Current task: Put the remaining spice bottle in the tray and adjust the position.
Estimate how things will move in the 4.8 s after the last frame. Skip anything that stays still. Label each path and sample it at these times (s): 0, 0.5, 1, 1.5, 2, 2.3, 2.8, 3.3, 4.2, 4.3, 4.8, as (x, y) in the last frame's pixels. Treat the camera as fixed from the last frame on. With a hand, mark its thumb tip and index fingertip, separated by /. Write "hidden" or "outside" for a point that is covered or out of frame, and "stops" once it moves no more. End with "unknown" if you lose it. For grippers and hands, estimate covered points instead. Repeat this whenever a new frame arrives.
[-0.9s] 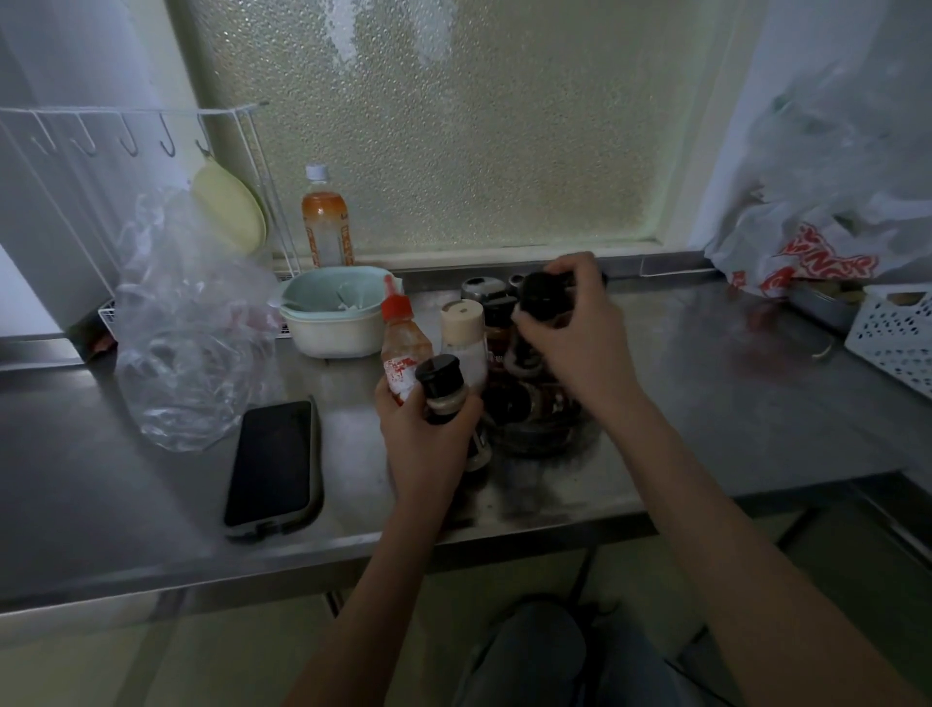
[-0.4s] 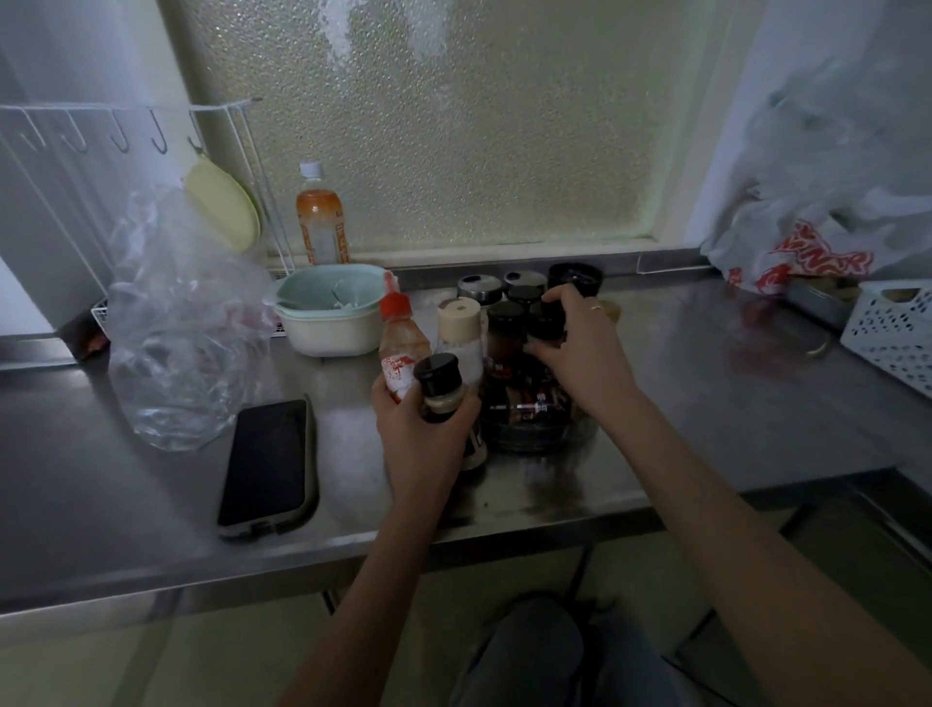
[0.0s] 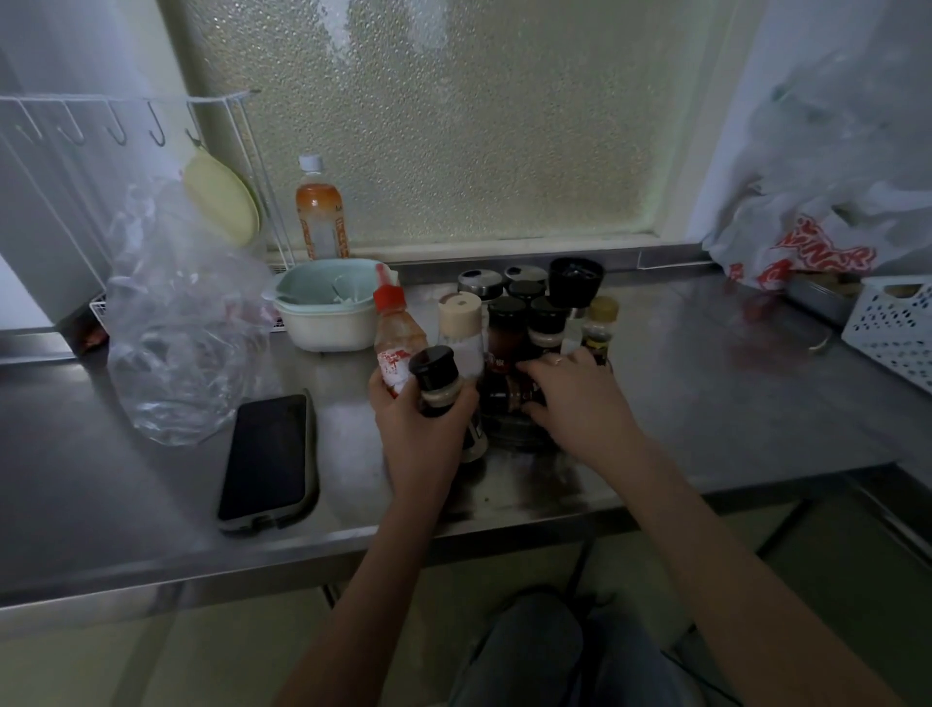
red-capped sauce bottle: (399, 344) (400, 328) (420, 328) (403, 341) (421, 336) (448, 294) (462, 337) stops
black-capped pale spice jar: (444, 399) (443, 396) (473, 396) (580, 356) (573, 361) (548, 369) stops
black-capped dark spice jar: (514, 391) (534, 360) (535, 359) (535, 359) (535, 359) (509, 360) stops
round tray of spice bottles: (521, 421) (521, 421) (521, 421) (521, 421) (528, 414) (531, 400) (530, 404) stops
left hand: (476, 384)/(458, 379) (481, 381)/(460, 368) (493, 388)/(465, 352) (453, 380)/(407, 323) (468, 382)/(401, 340) (489, 340)/(434, 295) (490, 373)/(471, 326) (480, 381)/(460, 326) (492, 384)/(457, 347) (492, 385)/(457, 344) (495, 384)/(449, 338)
right hand: (527, 399)/(522, 362) (514, 366)/(550, 337) (448, 401)/(462, 367) (565, 357)/(583, 338) (563, 403)/(576, 426) (518, 426)/(526, 428) (522, 426)/(529, 434) (589, 377)/(603, 358) (546, 394)/(576, 389) (540, 390)/(576, 388) (572, 369)/(603, 356)

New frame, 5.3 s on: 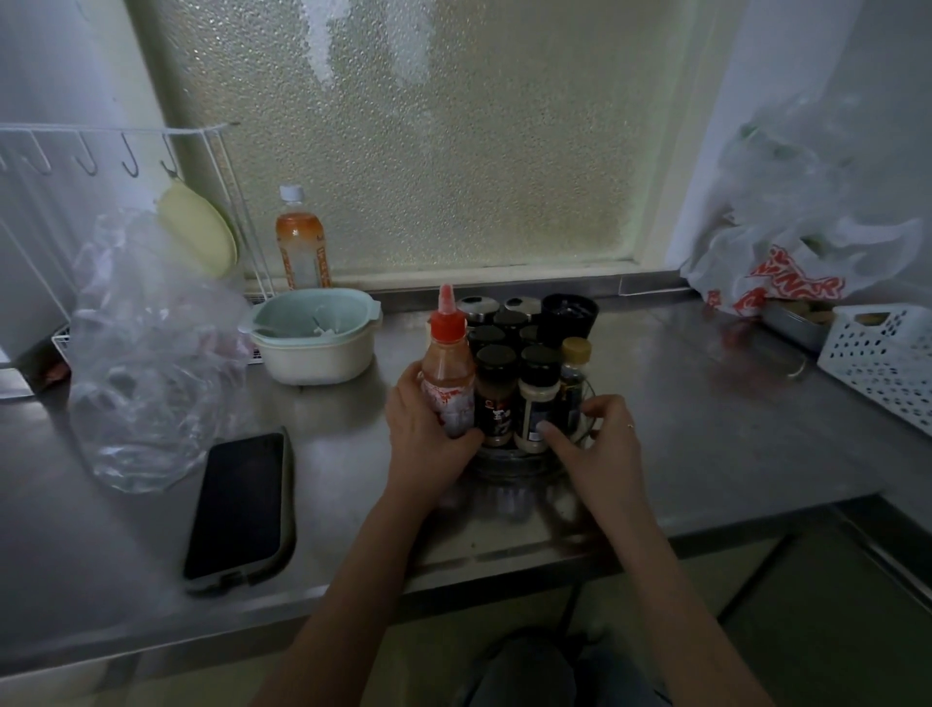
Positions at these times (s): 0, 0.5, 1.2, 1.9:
red-capped sauce bottle: (449, 378) (448, 376) (420, 313) (398, 295)
black-capped pale spice jar: (536, 398) (539, 401) (489, 335) (463, 312)
black-capped dark spice jar: (495, 395) (496, 393) (458, 330) (435, 307)
round tray of spice bottles: (513, 443) (507, 431) (471, 360) (443, 335)
left hand: (478, 429)/(428, 371) (531, 486)/(510, 452) (488, 382)/(461, 380) (459, 355)/(434, 356)
right hand: (539, 424)/(580, 410) (549, 457)/(556, 457) (498, 383)/(507, 377) (468, 353)/(477, 348)

